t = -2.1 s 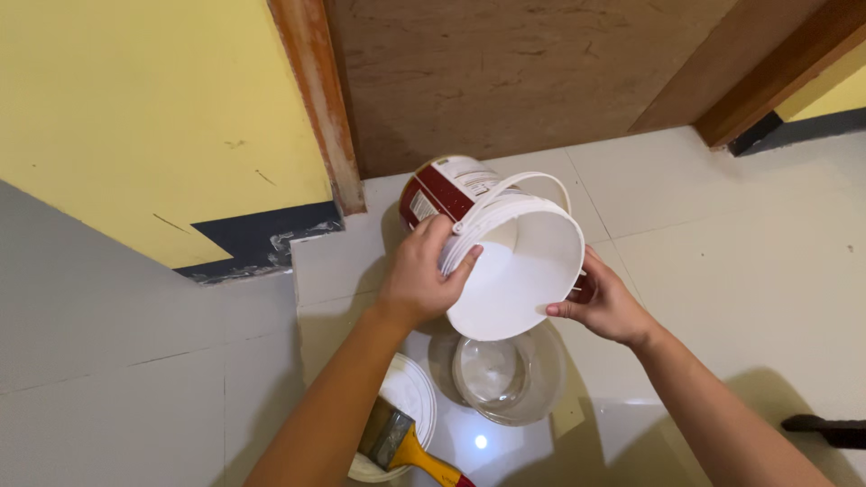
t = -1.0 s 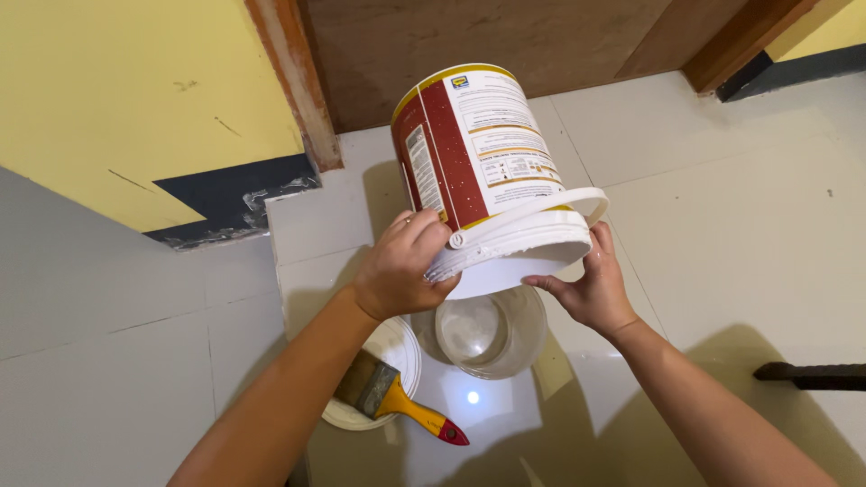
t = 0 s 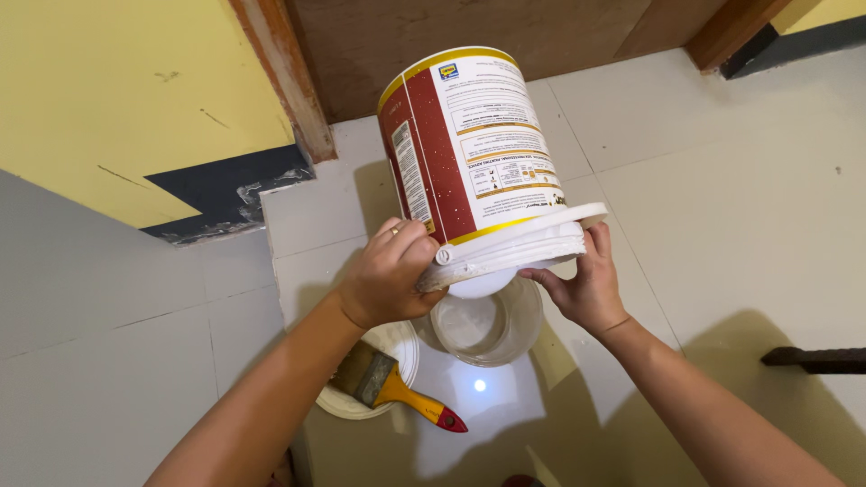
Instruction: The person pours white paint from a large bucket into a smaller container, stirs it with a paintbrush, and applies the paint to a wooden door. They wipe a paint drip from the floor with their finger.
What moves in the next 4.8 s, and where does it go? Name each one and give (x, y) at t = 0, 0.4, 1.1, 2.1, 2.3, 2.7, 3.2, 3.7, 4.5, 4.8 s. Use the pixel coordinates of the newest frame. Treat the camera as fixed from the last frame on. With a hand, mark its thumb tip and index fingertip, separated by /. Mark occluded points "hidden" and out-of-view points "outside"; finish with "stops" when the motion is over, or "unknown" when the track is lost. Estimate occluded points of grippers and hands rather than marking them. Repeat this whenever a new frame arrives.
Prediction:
large red and white paint bucket: (476, 169) (474, 169) (469, 169) (469, 167) (469, 167) (472, 166) (476, 184) (473, 204) (481, 205) (493, 195)
left hand: (446, 282)/(433, 253) (444, 287)/(432, 259) (441, 288)/(426, 260) (437, 285)/(425, 252) (437, 281)/(425, 251) (440, 278)/(429, 246) (436, 245)/(421, 225) (425, 227)/(408, 215) (410, 204)/(395, 202) (415, 189)/(402, 189)
right hand: (523, 273)/(547, 229) (523, 270)/(547, 224) (527, 271)/(546, 226) (530, 273)/(552, 220) (530, 274)/(551, 222) (532, 273)/(553, 220) (535, 276)/(549, 207) (533, 284)/(537, 214) (545, 278)/(548, 209) (557, 268)/(560, 198)

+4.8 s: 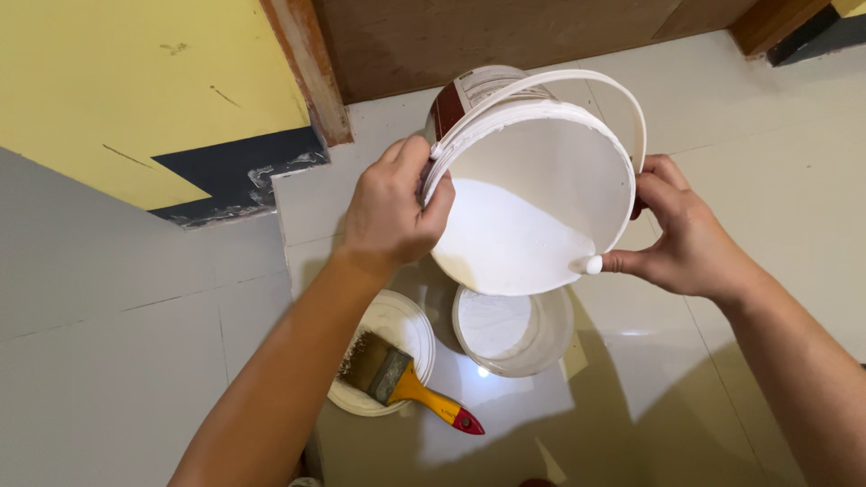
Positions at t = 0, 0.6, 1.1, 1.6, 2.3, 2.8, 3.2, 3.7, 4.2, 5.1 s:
left hand: (442, 175)/(427, 176) (452, 177)/(439, 172) (441, 174)/(431, 168) (441, 172)/(434, 152) (459, 143)/(450, 127) (448, 147)/(442, 136) (467, 142)/(456, 126) stops
right hand: (592, 269)/(599, 192) (604, 266)/(610, 200) (594, 250)/(592, 184) (595, 248)/(586, 184) (613, 233)/(596, 163) (578, 258)/(588, 176) (573, 227)/(645, 117) (542, 246)/(548, 223) (538, 225)/(562, 190) (421, 385)/(450, 381)

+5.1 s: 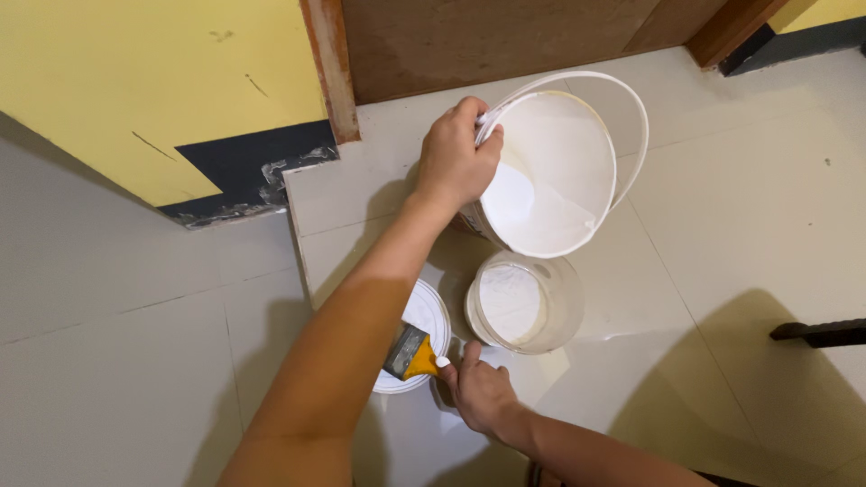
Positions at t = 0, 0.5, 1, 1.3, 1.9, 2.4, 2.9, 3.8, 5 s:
large red and white paint bucket: (540, 174) (544, 175) (545, 172) (542, 168) (532, 175) (526, 170) (520, 172) (506, 172) (416, 185)
paintbrush with yellow and red handle: (422, 358) (474, 369) (664, 254) (600, 261) (678, 252) (673, 277) (620, 294) (589, 304) (530, 271)
left hand: (498, 127)/(486, 118) (501, 127)/(489, 116) (503, 127)/(492, 115) (500, 127)/(488, 118) (498, 125)/(484, 116) (488, 123)/(474, 112) (483, 126)/(467, 117) (468, 124)/(451, 118) (553, 340)/(543, 216)
right hand: (446, 365)/(471, 362) (514, 348)/(531, 406) (719, 280)/(747, 296) (622, 302)/(674, 313) (692, 296)/(759, 315) (718, 291)/(713, 358) (653, 307)/(650, 358) (618, 324)/(605, 373) (561, 285)/(567, 282)

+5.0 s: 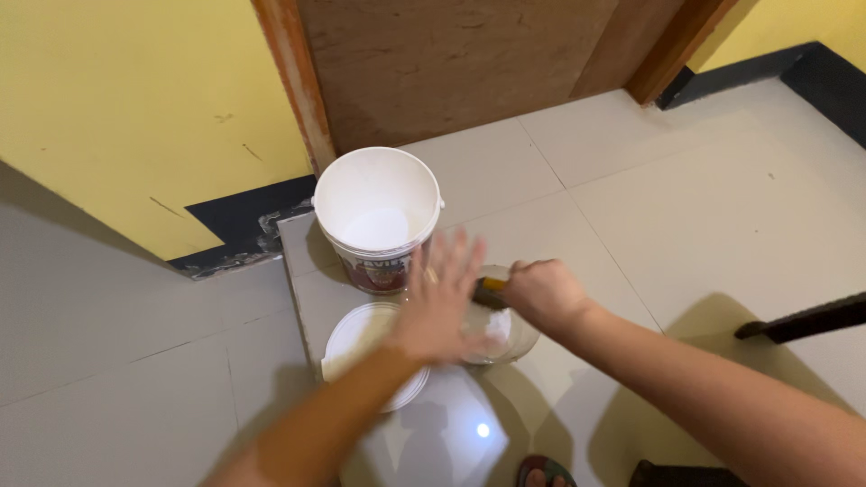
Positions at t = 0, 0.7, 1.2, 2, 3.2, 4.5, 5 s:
paintbrush with yellow and red handle: (492, 288) (485, 300) (490, 304) (473, 314) (473, 315) (477, 312) (496, 303)
left hand: (507, 339)/(478, 233) (503, 370)/(442, 282) stops
right hand: (523, 298)/(528, 295) (520, 305)/(524, 302) (527, 310)/(528, 306) (502, 321)/(507, 318) (494, 322)/(501, 321) (514, 323)/(520, 322) (531, 303)/(534, 302)

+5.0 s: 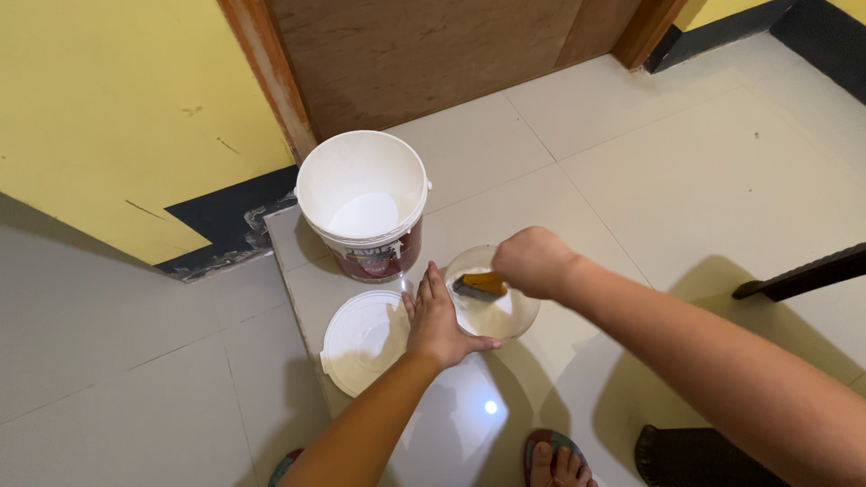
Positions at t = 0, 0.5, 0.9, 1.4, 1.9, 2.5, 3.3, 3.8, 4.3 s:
paintbrush with yellow and red handle: (484, 283) (492, 299) (476, 299) (500, 278) (500, 283) (479, 304) (491, 295) (480, 299) (484, 278)
right hand: (520, 280)/(523, 279) (525, 293)/(523, 288) (499, 303)/(502, 300) (532, 280)/(530, 267) (540, 272)/(541, 276) (515, 303)/(518, 302) (518, 295)/(518, 285) (513, 300)/(514, 298) (522, 276)/(525, 275)

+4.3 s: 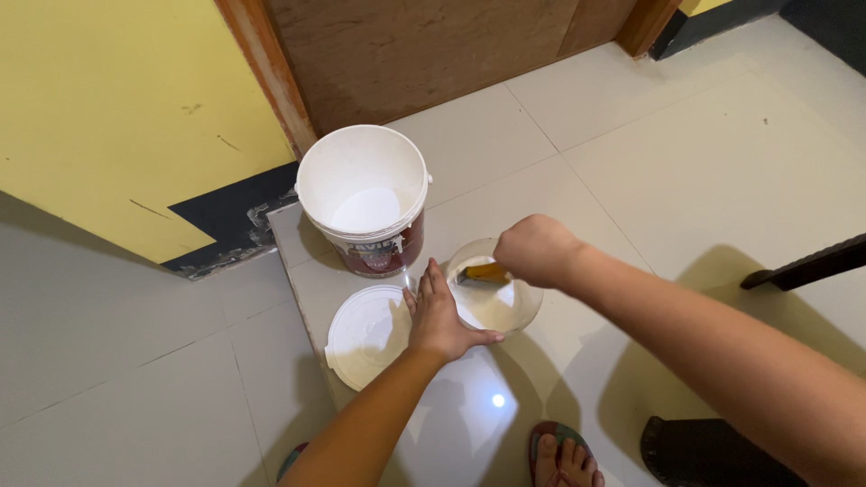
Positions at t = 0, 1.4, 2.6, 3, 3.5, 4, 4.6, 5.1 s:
paintbrush with yellow and red handle: (487, 272) (492, 300) (517, 269) (510, 261) (499, 277) (473, 290) (508, 280) (496, 287)
small clear plastic container: (492, 288) (489, 289) (490, 287) (488, 286) (488, 287) (472, 289) (472, 295) (472, 299)
left hand: (502, 341)/(425, 260) (496, 340)/(422, 262) (496, 340)/(417, 269) (495, 335)/(422, 277) (461, 309)/(427, 294) (454, 314)/(410, 275) (462, 333)/(408, 267) (467, 340)/(419, 258)
right hand: (526, 269)/(529, 268) (521, 303)/(522, 292) (550, 273)/(549, 260) (551, 274)/(552, 263) (549, 272)/(547, 272) (511, 296)/(513, 294) (534, 292)/(540, 284) (530, 305)/(540, 297)

